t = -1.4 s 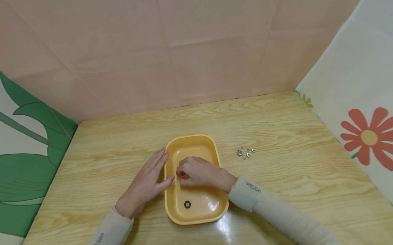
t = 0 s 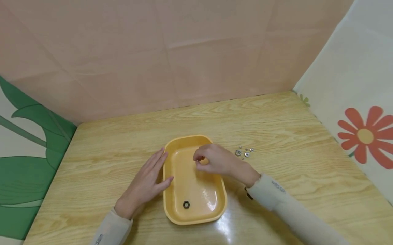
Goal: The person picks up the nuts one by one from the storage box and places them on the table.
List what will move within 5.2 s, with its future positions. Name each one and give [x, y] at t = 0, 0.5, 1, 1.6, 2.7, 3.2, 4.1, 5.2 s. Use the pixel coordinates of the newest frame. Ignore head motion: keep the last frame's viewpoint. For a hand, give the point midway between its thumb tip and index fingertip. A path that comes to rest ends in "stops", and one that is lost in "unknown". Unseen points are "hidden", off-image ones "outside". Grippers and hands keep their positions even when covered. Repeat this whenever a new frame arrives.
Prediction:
small silver nut: [197, 162] [208, 155] [218, 148] [224, 148] [237, 140] [242, 139] [248, 143] hidden
right hand: [204, 163] [214, 155] [224, 148] [231, 148] [244, 141] [249, 139] [255, 144] [253, 142]

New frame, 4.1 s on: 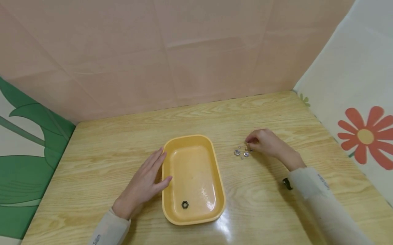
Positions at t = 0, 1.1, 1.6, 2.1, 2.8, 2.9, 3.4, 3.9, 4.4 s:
right hand: [254, 143] [252, 141] [248, 141] [241, 144] [232, 149] [231, 150] [222, 155] [214, 163] [205, 171]

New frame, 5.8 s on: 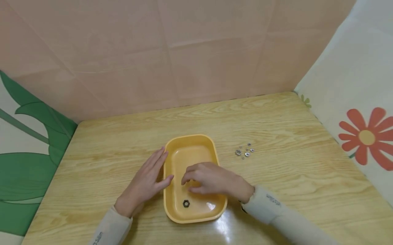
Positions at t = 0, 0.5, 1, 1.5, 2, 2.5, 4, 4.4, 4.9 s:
large black hex nut: [186, 203] [186, 203] [186, 203] [186, 203] [187, 203] [186, 200] [195, 180] [200, 174] [205, 169]
right hand: [193, 188] [192, 194] [191, 200] [192, 204] [194, 207] [195, 203] [201, 182] [205, 177] [211, 171]

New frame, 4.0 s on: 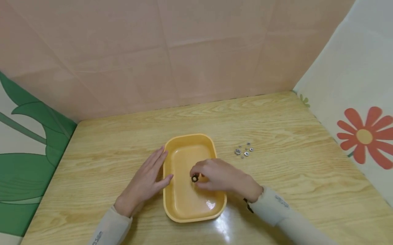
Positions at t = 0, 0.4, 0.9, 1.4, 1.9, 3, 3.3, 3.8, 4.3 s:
large black hex nut: [195, 179] [200, 173] [204, 168] [215, 161] [227, 157] [250, 153] [254, 154] stops
right hand: [200, 182] [205, 176] [211, 170] [222, 164] [234, 161] [256, 156] [259, 157] stops

